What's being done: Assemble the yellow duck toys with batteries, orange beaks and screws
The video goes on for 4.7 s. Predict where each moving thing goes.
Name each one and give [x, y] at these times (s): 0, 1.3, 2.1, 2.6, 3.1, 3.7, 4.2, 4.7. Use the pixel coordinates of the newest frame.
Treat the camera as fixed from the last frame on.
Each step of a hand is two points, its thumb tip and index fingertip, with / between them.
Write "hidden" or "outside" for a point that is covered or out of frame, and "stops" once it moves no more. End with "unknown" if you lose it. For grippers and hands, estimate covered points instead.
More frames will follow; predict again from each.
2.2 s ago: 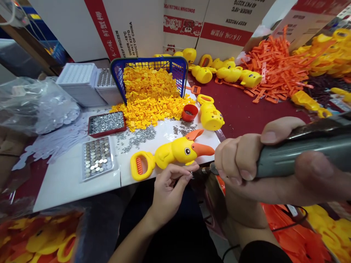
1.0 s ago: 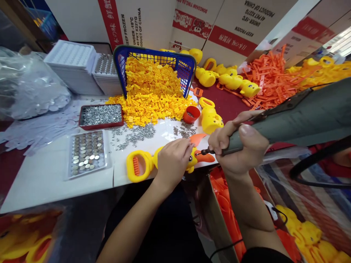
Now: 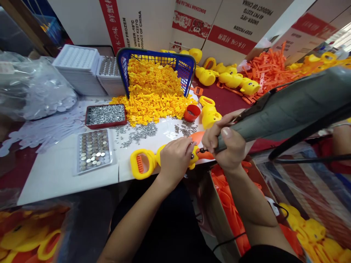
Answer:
yellow duck toy with orange beak: [170, 155] [168, 155] [169, 158] [172, 155] [165, 150] [168, 143] [167, 146] [167, 146]
gray-green electric screwdriver: [282, 111] [274, 111] [260, 90] [290, 93] [291, 133] [278, 137] [267, 141] [288, 153]
left hand: [193, 141]/[193, 144] [201, 144]/[190, 136] [200, 152]/[187, 124] [201, 158]/[192, 140] [164, 156]/[180, 144] [158, 160]/[168, 148] [136, 137]/[138, 139] [146, 149]/[148, 149]
right hand: [221, 126]/[222, 126] [242, 110]/[238, 107] [205, 111]/[209, 110] [246, 99]/[241, 102] [298, 121]/[293, 117] unknown

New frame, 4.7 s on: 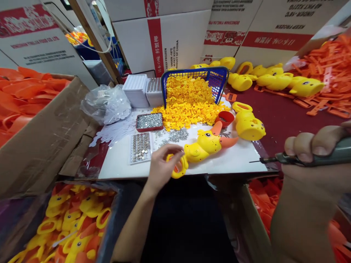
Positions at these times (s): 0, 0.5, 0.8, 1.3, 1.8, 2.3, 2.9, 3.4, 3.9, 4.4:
yellow duck toy with orange beak: [200, 149] [200, 149] [200, 149] [200, 149] [198, 150] [195, 161] [193, 161] [194, 162] [192, 158] [192, 163]
gray-green electric screwdriver: outside outside outside outside outside [336, 134] [301, 126] [313, 114] [325, 128] [345, 131]
left hand: [182, 149]/[183, 150] [232, 183]/[237, 183] [237, 189]/[245, 188] [234, 190]/[245, 188] [210, 162]/[202, 139] [197, 169]/[198, 153] [197, 170]/[200, 153] [197, 170]/[200, 152] [197, 169]/[192, 149] [219, 155]/[214, 144]

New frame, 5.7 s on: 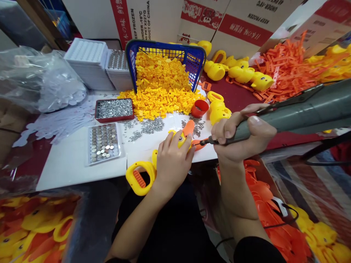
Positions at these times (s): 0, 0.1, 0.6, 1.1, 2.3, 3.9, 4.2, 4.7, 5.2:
yellow duck toy with orange beak: [166, 156] [166, 156] [165, 154] [165, 155] [165, 155] [173, 149] stops
gray-green electric screwdriver: [293, 117] [292, 117] [286, 118] [280, 119] [278, 129] hidden [291, 118] [298, 124] [293, 123]
left hand: [193, 146]/[191, 136] [194, 146]/[191, 136] [193, 146]/[190, 136] [193, 146]/[191, 136] [194, 147]/[191, 136] [178, 143]/[178, 133] [134, 136]/[134, 135] [131, 132]/[136, 132] [140, 135]/[144, 135]
right hand: [250, 116]/[248, 112] [249, 116]/[247, 113] [251, 114]/[249, 114] [250, 116]/[247, 113] [244, 118]/[240, 120] unknown

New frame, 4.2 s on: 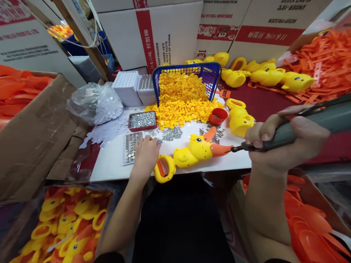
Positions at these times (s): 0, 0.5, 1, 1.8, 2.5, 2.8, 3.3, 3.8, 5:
yellow duck toy with orange beak: [190, 154] [190, 154] [190, 154] [190, 154] [190, 154] [190, 156] [189, 156] [190, 158] [176, 194]
gray-green electric screwdriver: [310, 126] [319, 131] [312, 130] [325, 160] [299, 150] [308, 114] [285, 95] [292, 88] [339, 114]
left hand: [157, 143]/[156, 143] [154, 140]/[158, 140] [162, 142]/[165, 142] [222, 179]/[220, 179] [216, 172]/[217, 158] [212, 159]/[197, 138] [212, 158]/[199, 140] [211, 160]/[199, 141] [148, 175]/[185, 183]
right hand: [288, 123]/[284, 116] [297, 126]/[292, 118] [301, 124]/[291, 120] [346, 154]/[317, 142] [284, 137]/[280, 134] [274, 111]/[270, 107] [236, 101]/[239, 107] [228, 110]/[231, 109] [229, 150]/[229, 154]

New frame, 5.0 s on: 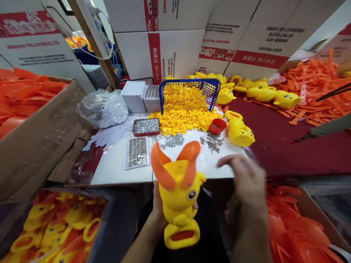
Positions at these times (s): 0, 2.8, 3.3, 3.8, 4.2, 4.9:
yellow duck toy with orange beak: [179, 199] hidden [98, 213] [146, 184] [178, 164] [182, 165]
white plastic pull tab with round end: hidden hidden [107, 128] [190, 148] [221, 151] [216, 153]
right hand: [230, 157]/[230, 161] [110, 133]/[111, 135] [120, 128]/[117, 133] [193, 148]/[189, 136] [220, 149]/[237, 146] [224, 145]/[213, 146]

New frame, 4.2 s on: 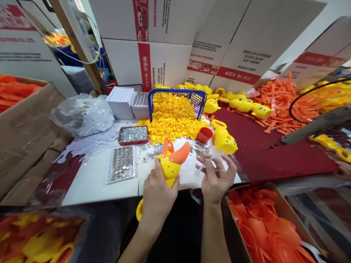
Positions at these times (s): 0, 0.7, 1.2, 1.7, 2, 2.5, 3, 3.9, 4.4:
yellow duck toy with orange beak: [166, 174] [170, 175] [169, 176] [169, 175] [169, 174] [170, 174] [169, 173] [177, 186] [179, 186]
white plastic pull tab with round end: [207, 161] [202, 162] [198, 172] [199, 178] [196, 172] [194, 171] [188, 175] [197, 202] [207, 187]
left hand: [172, 174]/[156, 156] [176, 178]/[171, 156] [174, 178]/[170, 156] [176, 179]/[171, 157] [177, 179]/[172, 157] [177, 179]/[168, 156] [179, 179]/[168, 159] [158, 173]/[160, 185] [160, 184]/[162, 199]
right hand: [206, 159]/[221, 156] [210, 154]/[200, 155] [188, 165]/[183, 162] [186, 169]/[180, 165] [184, 167]/[179, 165] [183, 165]/[178, 164] [183, 164]/[180, 167] [198, 197]/[189, 200] unknown

